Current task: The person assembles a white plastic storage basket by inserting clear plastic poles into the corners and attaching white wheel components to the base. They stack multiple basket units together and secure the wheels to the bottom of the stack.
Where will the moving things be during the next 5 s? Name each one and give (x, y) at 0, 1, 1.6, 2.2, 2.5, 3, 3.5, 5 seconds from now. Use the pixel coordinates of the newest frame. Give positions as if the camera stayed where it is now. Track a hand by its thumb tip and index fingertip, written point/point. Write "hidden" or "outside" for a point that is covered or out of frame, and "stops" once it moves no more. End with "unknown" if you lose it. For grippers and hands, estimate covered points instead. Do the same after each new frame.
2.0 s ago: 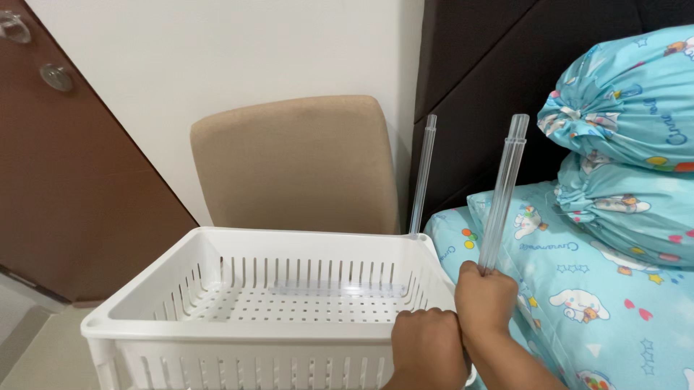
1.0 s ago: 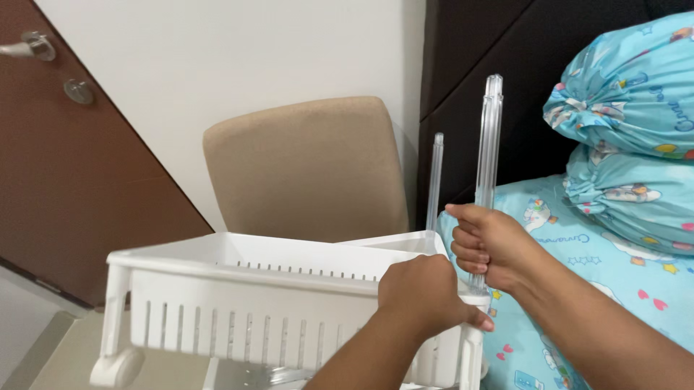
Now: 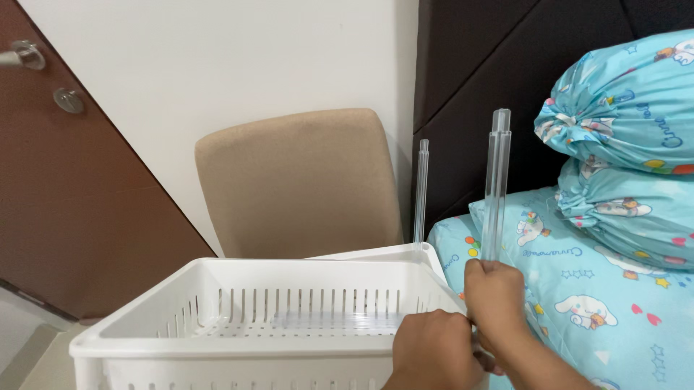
white slotted plastic basket: (276, 327) (306, 333) (312, 303) (341, 308) (341, 305) (339, 305) (309, 297) (302, 298)
clear plastic pole: (494, 217) (346, 292) hidden hidden hidden hidden hidden hidden
clear plastic pole: (421, 198) (418, 180) (418, 180) (427, 176) (427, 174) (424, 164) (431, 165) (423, 182)
left hand: (493, 367)/(466, 357) (479, 373)/(468, 362) (405, 253)/(402, 259) (409, 261)/(404, 252) (409, 255)/(407, 245) (410, 249)/(405, 238) (405, 249)/(403, 240) (388, 262)/(394, 245)
right hand: (468, 260)/(474, 280) (422, 299)/(422, 286) (424, 226)/(434, 222) (412, 223)/(415, 226) (410, 223)/(413, 227) (410, 208)/(411, 217) (417, 210)/(416, 222) (422, 261)/(421, 253)

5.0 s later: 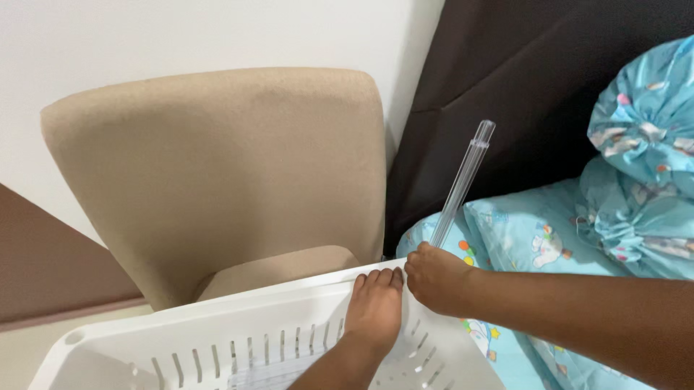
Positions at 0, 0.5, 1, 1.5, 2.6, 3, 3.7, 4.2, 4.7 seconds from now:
white slotted plastic basket: (271, 355) (262, 363) (250, 358) (253, 370) (252, 372) (253, 367) (265, 370) (265, 377) outside
clear plastic pole: (457, 197) (490, 195) (493, 201) (503, 194) (495, 190) (495, 180) (530, 131) (419, 245) outside
left hand: (391, 295)/(396, 269) (402, 296)/(410, 282) (420, 292)/(419, 282) (431, 279)/(423, 277) (431, 275)/(424, 272) (432, 275)/(424, 275) (437, 265)/(421, 260) (326, 274)/(320, 255) outside
right hand: (436, 294)/(432, 280) (458, 278)/(454, 270) (456, 280)/(429, 292) (452, 279)/(449, 271) (456, 272)/(449, 267) (447, 267)/(439, 269) (452, 238)/(467, 232) (386, 251)/(384, 228) (287, 378)/(289, 340)

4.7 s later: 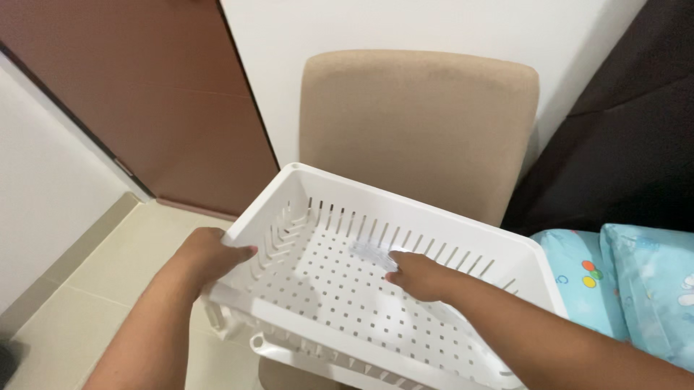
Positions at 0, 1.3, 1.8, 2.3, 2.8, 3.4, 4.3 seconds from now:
white slotted plastic basket: (374, 287) (321, 329) (308, 298) (333, 281) (315, 293) (320, 278) (301, 292)
white caster wheel with stem: (220, 320) hidden hidden (93, 259) (139, 239) (181, 211) hidden
white caster wheel with stem: hidden hidden hidden hidden (190, 133) (201, 116) (183, 93)
left hand: (251, 254)/(227, 256) (178, 228)/(186, 234) (150, 175)/(144, 178) (198, 165)/(187, 158) (286, 148)/(262, 134) (195, 205)/(213, 208) (253, 151)/(253, 148)
right hand: (386, 274)/(391, 256) outside/(411, 368) (392, 388)/(417, 364) outside/(432, 379) (307, 257)/(345, 232) (345, 210)/(367, 210) (258, 134)/(285, 132)

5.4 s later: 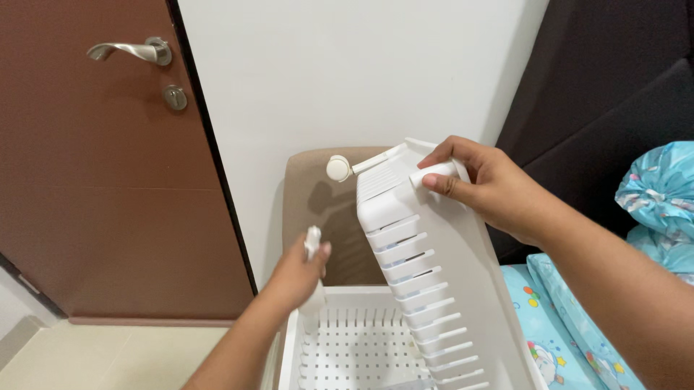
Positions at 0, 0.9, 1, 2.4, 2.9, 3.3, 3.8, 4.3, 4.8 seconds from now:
white slotted plastic basket: (445, 276) (412, 305) (412, 303) (409, 322) (382, 304) (362, 295) (353, 293) (317, 299) (320, 280)
white caster wheel with stem: (312, 280) (429, 227) (424, 265) (342, 295) (342, 295) (341, 280) (332, 299) stops
white caster wheel with stem: (345, 167) (302, 205) (300, 207) hidden (265, 257) (250, 248) (242, 248) (233, 236) (224, 223)
left hand: (331, 246)/(326, 246) (431, 232)/(439, 234) (410, 269)/(418, 270) (305, 269)/(286, 271) (298, 289)/(311, 264) (305, 280)/(306, 247) (298, 274)/(304, 243) (279, 232)/(278, 223) (296, 199)/(298, 206)
right hand: (422, 181)/(422, 175) (374, 266)/(348, 244) (370, 272)/(344, 255) (350, 361)/(363, 346) (343, 354)/(339, 334) (337, 298)/(344, 293) (330, 262)/(337, 276) (291, 240)/(305, 211) (299, 202)/(316, 177)

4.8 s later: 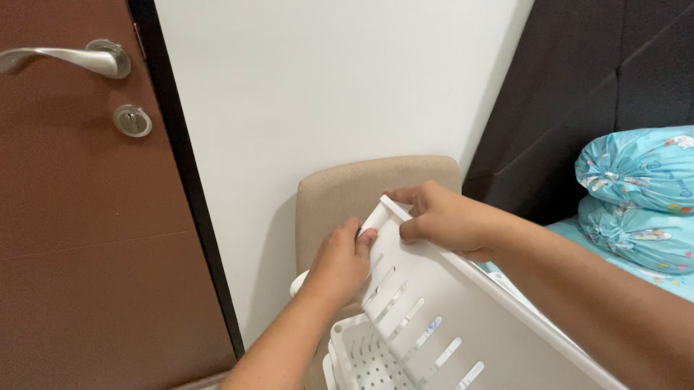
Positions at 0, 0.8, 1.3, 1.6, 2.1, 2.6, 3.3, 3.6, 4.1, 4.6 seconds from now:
white slotted plastic basket: (461, 320) (486, 296) (432, 340) (444, 344) (456, 365) (501, 352) (623, 343) (586, 330) (574, 318) (581, 322)
white caster wheel with stem: (307, 281) (313, 266) (304, 227) (352, 275) (383, 329) (408, 371) hidden hidden hidden hidden
white caster wheel with stem: hidden hidden hidden hidden outside outside (648, 339) (637, 318) (632, 300) (638, 299)
left hand: (371, 231)/(364, 238) (346, 214)/(336, 225) (300, 179)/(304, 181) (353, 239)/(354, 237) (399, 362)/(398, 346) (620, 389)/(579, 373) (627, 314)/(596, 297) (604, 295)/(575, 282) (593, 277)/(570, 270) (600, 278)/(575, 267)
right hand: (402, 236)/(389, 202) (420, 198)/(403, 176) (326, 296)/(333, 270) (307, 321)/(316, 308) (439, 344)/(441, 346) outside/(594, 385) (639, 317)/(630, 328) (626, 293)/(625, 315) (621, 280)/(610, 296) (623, 276)/(619, 296)

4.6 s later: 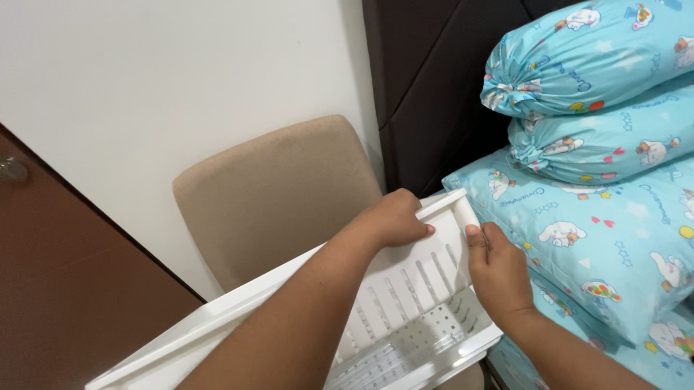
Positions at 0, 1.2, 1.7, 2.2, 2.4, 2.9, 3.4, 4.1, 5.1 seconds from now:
white slotted plastic basket: (309, 303) (393, 299) (392, 302) (401, 305) (406, 306) (404, 313) (378, 319) (417, 351) (344, 340)
white caster wheel with stem: (479, 251) (519, 313) hidden hidden hidden (527, 328) (528, 329) (530, 190) (421, 352)
left hand: (434, 234)/(423, 222) (478, 242)/(489, 236) (484, 248)/(484, 243) (491, 253)/(494, 249) (492, 254)/(492, 253) (488, 257)/(495, 249) (483, 239)/(456, 240) (514, 334)/(497, 296) (460, 361)/(458, 354)
right hand: (470, 226)/(477, 247) (491, 240)/(479, 250) (493, 239)/(492, 262) (501, 244)/(496, 263) (507, 251)/(505, 271) (495, 249)/(495, 283) (499, 247)/(497, 276) (511, 192)/(514, 181) (500, 340)/(480, 317)

